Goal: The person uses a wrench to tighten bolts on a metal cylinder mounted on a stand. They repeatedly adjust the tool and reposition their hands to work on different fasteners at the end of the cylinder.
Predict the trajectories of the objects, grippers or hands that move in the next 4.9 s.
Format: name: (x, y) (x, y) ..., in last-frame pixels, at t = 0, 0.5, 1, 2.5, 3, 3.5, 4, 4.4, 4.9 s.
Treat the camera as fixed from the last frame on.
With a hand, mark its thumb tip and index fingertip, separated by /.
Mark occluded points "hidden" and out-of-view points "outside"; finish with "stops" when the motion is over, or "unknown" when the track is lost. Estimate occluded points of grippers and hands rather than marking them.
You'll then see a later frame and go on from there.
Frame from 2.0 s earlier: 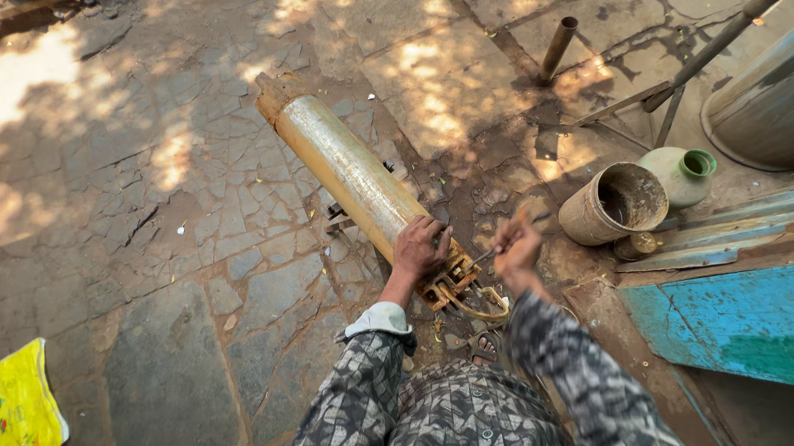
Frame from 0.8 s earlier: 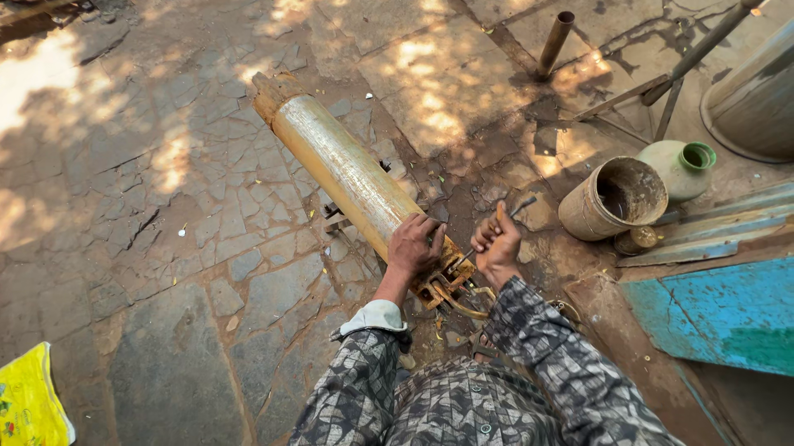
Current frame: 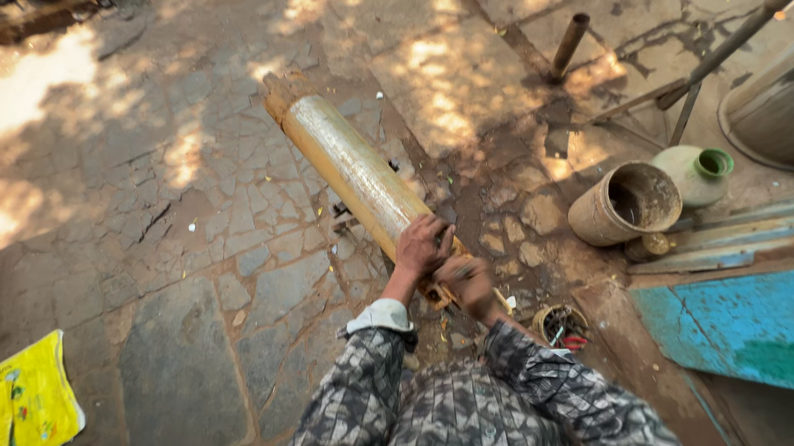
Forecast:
steel ring wrench: (462, 274) (466, 275) (502, 243) (502, 240) (467, 272) (484, 266) (517, 244) (519, 237) (508, 239)
right hand: (480, 237)/(478, 256) (456, 255)/(472, 273) (501, 226)/(494, 249) (510, 221)/(502, 245) (492, 240)/(481, 259) (483, 241)/(484, 267) (515, 228)/(504, 250) stops

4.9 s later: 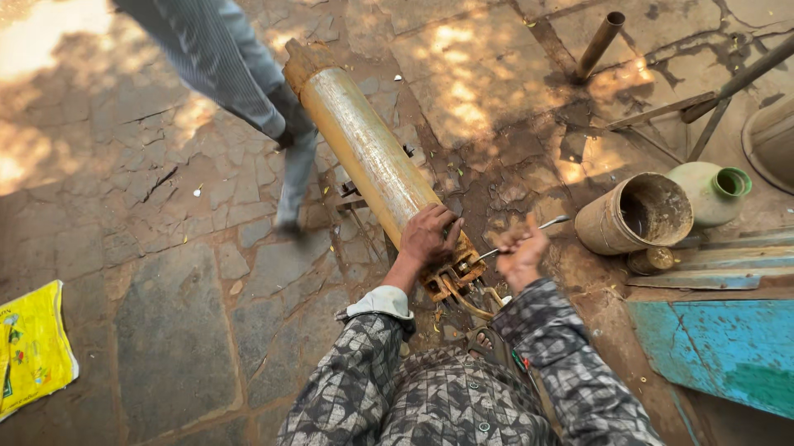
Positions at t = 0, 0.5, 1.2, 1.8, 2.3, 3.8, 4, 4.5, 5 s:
steel ring wrench: (521, 239) (513, 242) (526, 243) (473, 253) (478, 248) (445, 238) (453, 241) (457, 244) (465, 243)
rusty metal cylinder: (375, 165) (375, 167) (372, 164) (381, 177) (387, 178) (383, 158) (386, 164) stops
right hand: (527, 223)/(520, 246) (518, 229)/(510, 254) (506, 238)/(500, 256) (468, 266)/(481, 263) (465, 266)/(478, 266) (450, 264)/(459, 264) (447, 261)/(460, 263) (453, 261)/(471, 254) (455, 262)/(471, 260)

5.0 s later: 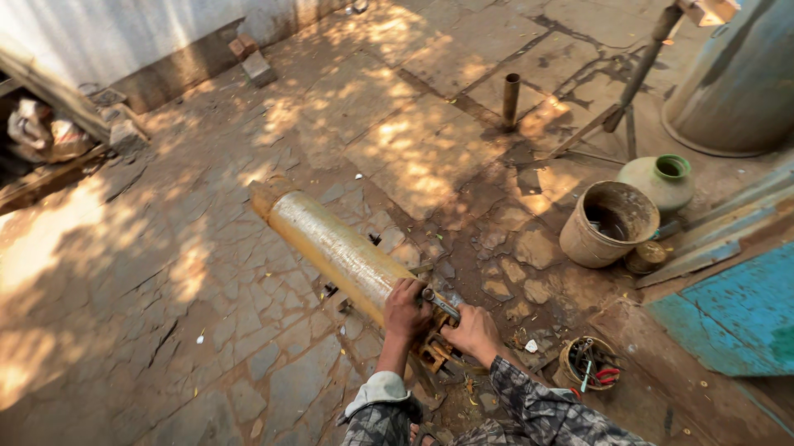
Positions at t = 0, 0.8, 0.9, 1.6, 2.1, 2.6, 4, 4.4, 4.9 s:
steel ring wrench: (448, 310) (453, 310) (451, 309) (453, 308) (455, 305) (454, 308) (461, 304) (555, 416) outside
rusty metal cylinder: (352, 266) (349, 271) (347, 269) (351, 269) (351, 269) (349, 271) (355, 272) (324, 275) (328, 294)
left hand: (427, 290)/(427, 288) (427, 293)/(426, 290) (426, 294)/(426, 290) (429, 293)/(427, 290) (431, 294)/(430, 290) (428, 295)/(427, 290) (432, 292)/(428, 292) (383, 321)/(380, 317) (385, 308)/(375, 293)
right hand: (445, 332)/(460, 324) (449, 331)/(468, 305) (452, 332)/(467, 320) (455, 334)/(469, 329) (450, 334)/(464, 314) (457, 337)/(470, 330) (459, 329)/(471, 329) (549, 386)/(557, 398) outside

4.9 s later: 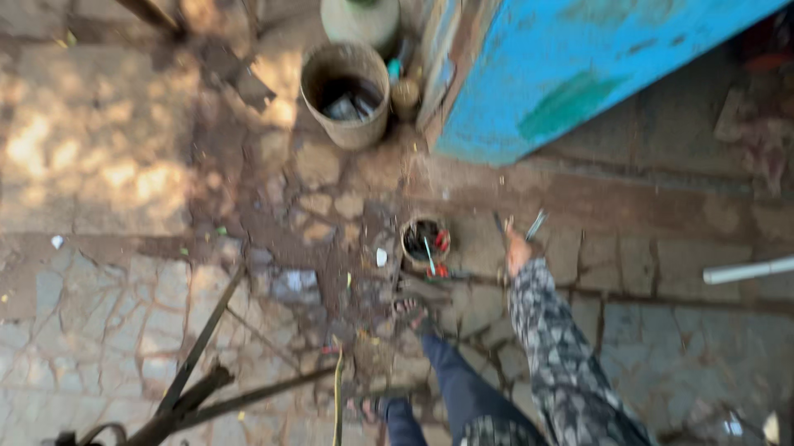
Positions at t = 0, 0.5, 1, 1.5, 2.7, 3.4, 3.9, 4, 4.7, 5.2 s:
steel ring wrench: (524, 239) (418, 273) (282, 278) (293, 322) (256, 370) (270, 354) (254, 406) (240, 407) (265, 431) outside
rusty metal cylinder: outside outside (74, 423) (74, 430) (84, 443) outside outside outside outside outside
left hand: (174, 396)/(145, 401) (222, 389)/(176, 414) (279, 416)/(258, 443) outside outside outside/(247, 434) (266, 440)/outside (267, 438)/outside outside outside
right hand: (503, 233)/(506, 245) (398, 254)/(397, 262) (290, 240)/(292, 273) (301, 270)/(297, 291) (238, 301)/(255, 336) (224, 248)/(214, 294) (173, 295)/(178, 326) (173, 319)/(180, 349) outside outside

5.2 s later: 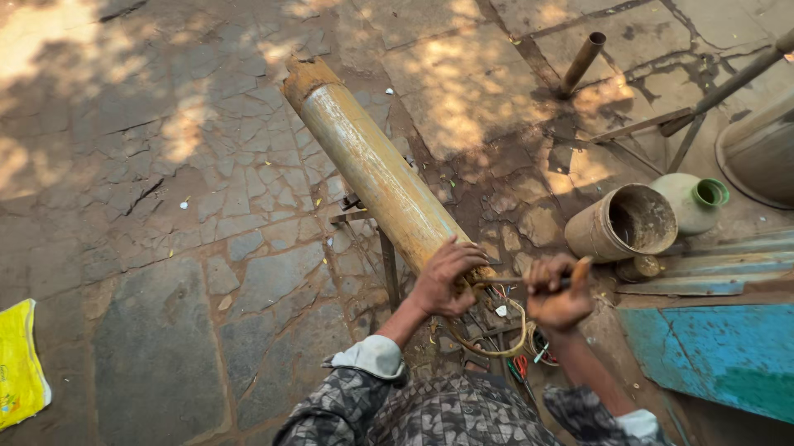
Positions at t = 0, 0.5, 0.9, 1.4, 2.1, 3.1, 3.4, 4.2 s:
steel ring wrench: (546, 285) (532, 250) (523, 260) (481, 300) (512, 240) (501, 275) (514, 261) (526, 241)
rusty metal cylinder: (383, 181) (422, 180) (422, 174) (405, 205) (368, 184) (369, 199) (369, 196) (368, 190)
left hand: (474, 286)/(486, 266) (480, 285)/(495, 251) (505, 293)/(488, 282) (504, 310)/(493, 300) (459, 235)/(453, 230) stops
right hand: (595, 262)/(562, 282) (575, 195)/(564, 224) (570, 213)/(547, 242) (497, 256)/(481, 265) (544, 219)/(531, 249) (514, 253)/(497, 272) (527, 240)/(505, 262) (536, 226)/(527, 253)

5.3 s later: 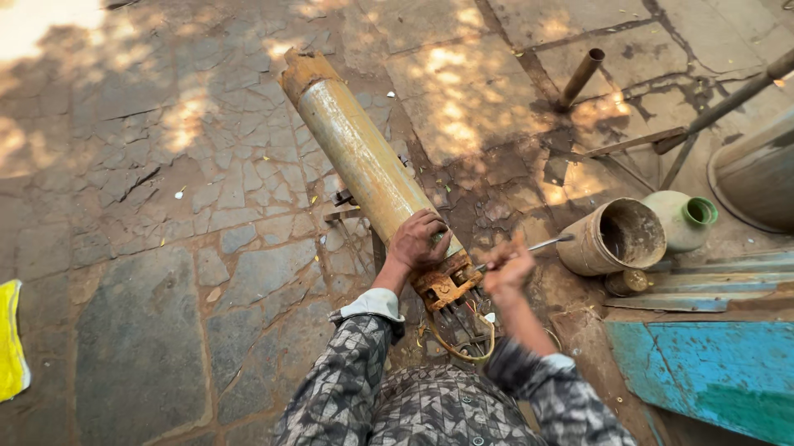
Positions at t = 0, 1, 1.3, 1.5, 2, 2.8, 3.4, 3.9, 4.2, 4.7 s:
steel ring wrench: (526, 251) (482, 257) (573, 132) (624, 106) (565, 164) (410, 317) (539, 187) (466, 245) (489, 229) (512, 221)
rusty metal cylinder: (371, 175) (372, 154) (378, 172) (378, 172) (378, 172) (378, 172) (378, 172) (382, 139) (377, 134) (394, 122)
left hand: (448, 229)/(443, 227) (448, 222)/(443, 217) (512, 307)/(522, 251) (547, 294)/(550, 253) (722, 409)/(730, 379) unknown
right hand: (508, 234)/(497, 255) (503, 228)/(488, 244) (605, 108)/(595, 143) (660, 56)/(645, 96) outside (389, 289)/(410, 287) (541, 182)/(515, 203) (486, 208)/(478, 223) (491, 210)/(483, 228) (500, 209)/(493, 234)

